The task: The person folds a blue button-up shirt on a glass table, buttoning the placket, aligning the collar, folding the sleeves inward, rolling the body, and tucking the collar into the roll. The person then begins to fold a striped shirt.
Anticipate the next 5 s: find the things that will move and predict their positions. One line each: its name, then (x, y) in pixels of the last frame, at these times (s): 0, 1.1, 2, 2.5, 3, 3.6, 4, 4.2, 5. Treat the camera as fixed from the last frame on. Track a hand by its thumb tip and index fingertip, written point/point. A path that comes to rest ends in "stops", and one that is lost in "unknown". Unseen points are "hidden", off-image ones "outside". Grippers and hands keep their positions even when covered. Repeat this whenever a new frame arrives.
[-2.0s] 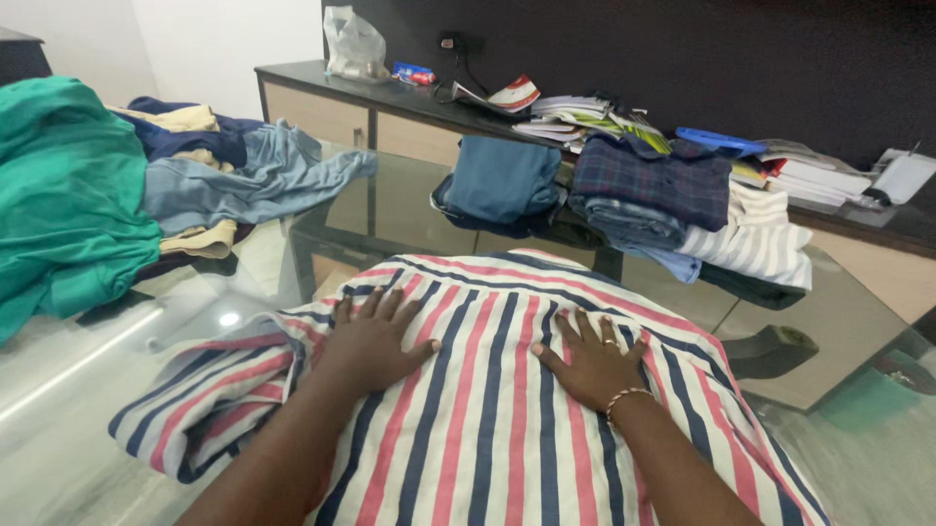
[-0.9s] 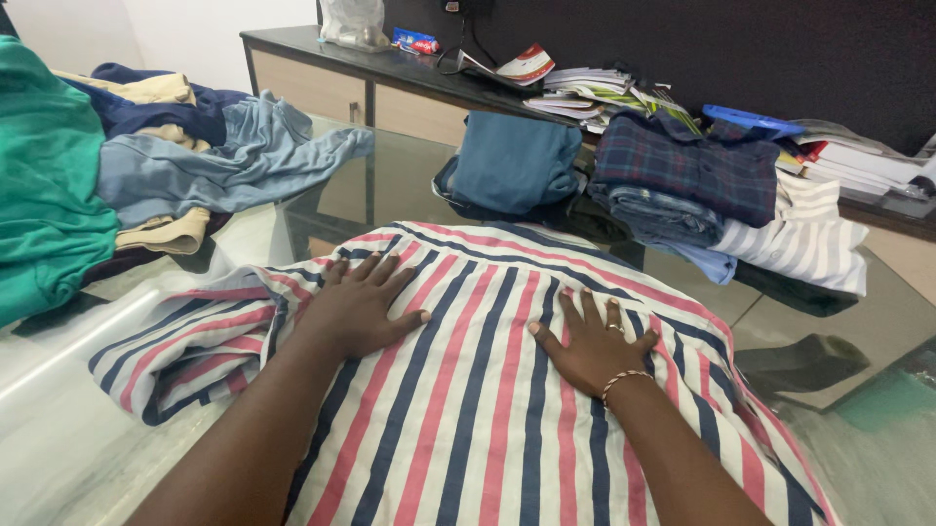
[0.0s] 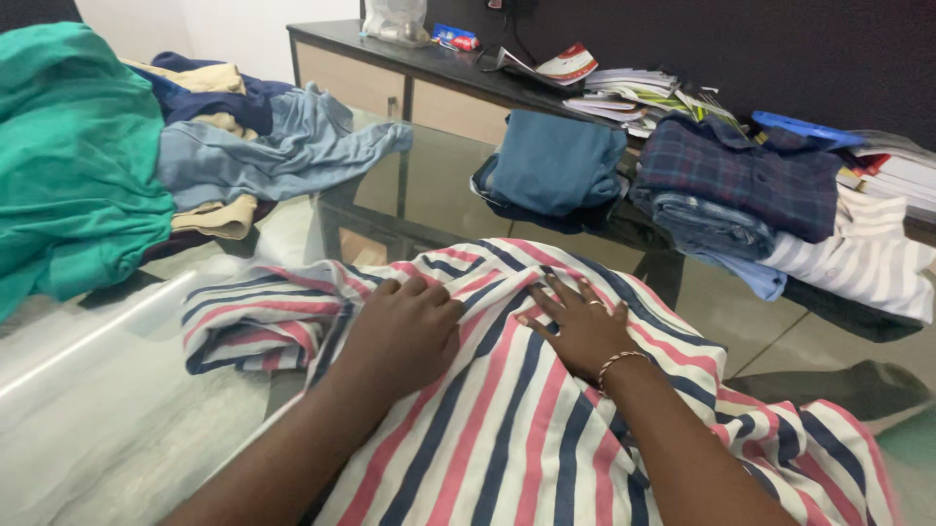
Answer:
pink, navy and white striped shirt: (483, 416) (531, 432) (512, 409) (508, 438) (520, 462) (506, 480) (550, 517) (566, 511) (520, 474)
left hand: (456, 328)/(450, 314) (444, 301)/(423, 264) (401, 292)/(392, 252) (506, 303)/(480, 275) outside outside outside outside outside
right hand: (522, 326)/(534, 286) (749, 398)/(788, 384) (613, 345)/(638, 305) (718, 331)/(726, 302) outside outside outside outside outside

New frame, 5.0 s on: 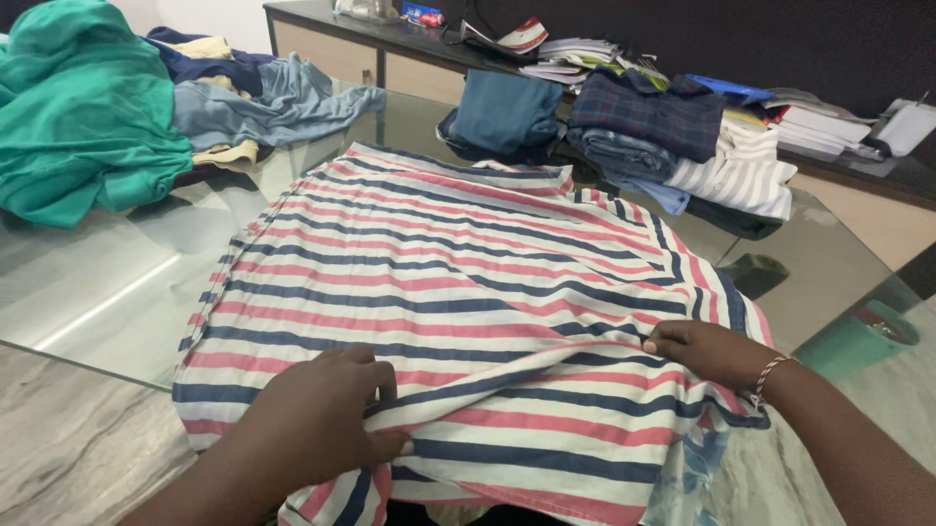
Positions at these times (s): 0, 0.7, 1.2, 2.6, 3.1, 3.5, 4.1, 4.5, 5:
pink, navy and white striped shirt: (461, 321) (475, 325) (471, 322) (453, 329) (475, 305) (463, 283) (479, 283) stops
left hand: (399, 445)/(379, 410) (321, 393)/(309, 376) (311, 349)/(285, 328) (358, 323)/(347, 275) (449, 213)/(438, 211) (480, 229)/(472, 201) (483, 228)/(467, 208) (484, 230)/(468, 211) (486, 213)/(484, 201)
right hand: (645, 345)/(648, 355) (648, 354)/(651, 364) (643, 355)/(652, 344) (636, 347)/(666, 333) (577, 206)/(586, 213) (575, 182)/(579, 167) (548, 221)/(566, 191) (557, 211)/(577, 224) (583, 191)/(586, 193)

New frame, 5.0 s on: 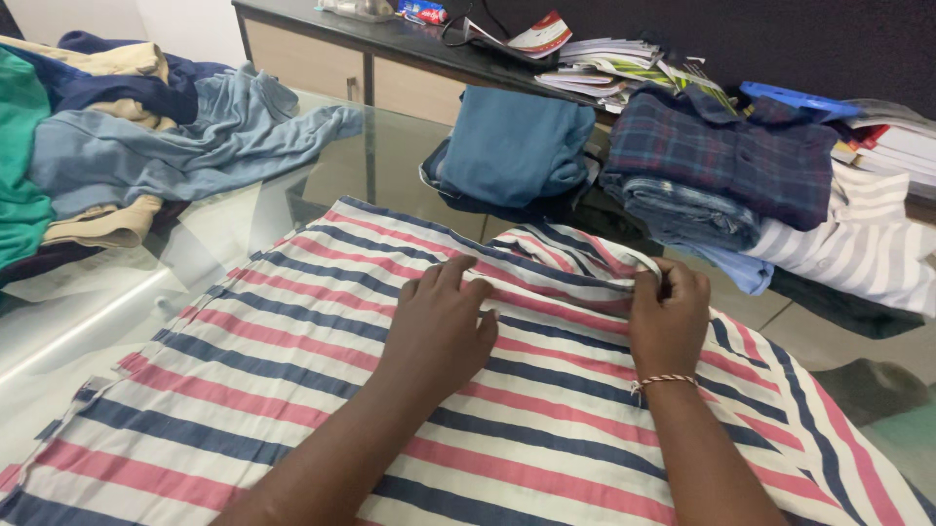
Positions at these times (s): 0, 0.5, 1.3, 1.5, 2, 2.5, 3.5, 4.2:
pink, navy and white striped shirt: (483, 424) (511, 418) (510, 410) (508, 408) (508, 406) (494, 408) (491, 409) (477, 400)
left hand: (490, 313)/(487, 291) (584, 262)/(596, 252) (534, 116)/(551, 98) (569, 93)/(586, 69) (465, 200)/(471, 208) (458, 222)/(448, 207) (459, 306)/(435, 295) (454, 321)/(450, 266)
right hand: (641, 268)/(644, 269) (624, 270)/(648, 299) (594, 308)/(598, 299) (575, 310)/(587, 297) (580, 292)/(584, 304) (590, 314)/(600, 312) (624, 287)/(689, 234) (643, 313)/(641, 290)

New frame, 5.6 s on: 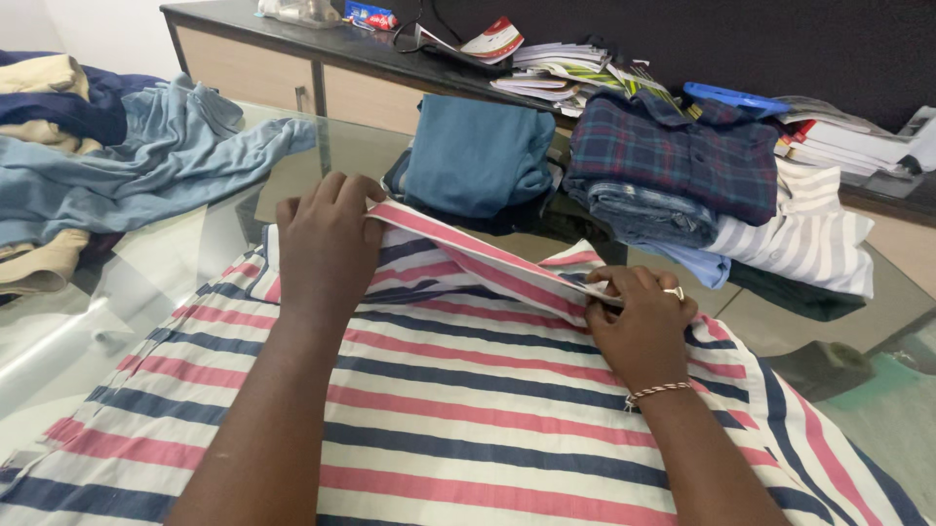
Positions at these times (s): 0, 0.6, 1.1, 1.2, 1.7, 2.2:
left hand: (369, 218)/(376, 199) (336, 258)/(311, 237) (289, 204)/(276, 193) (278, 234)/(281, 222) (328, 255)/(307, 233) (335, 261)/(309, 232)
right hand: (592, 310)/(592, 288) (637, 267)/(645, 255) (635, 304)/(631, 284) (618, 315)/(613, 307) (593, 314)/(598, 277) (555, 331)/(594, 283)

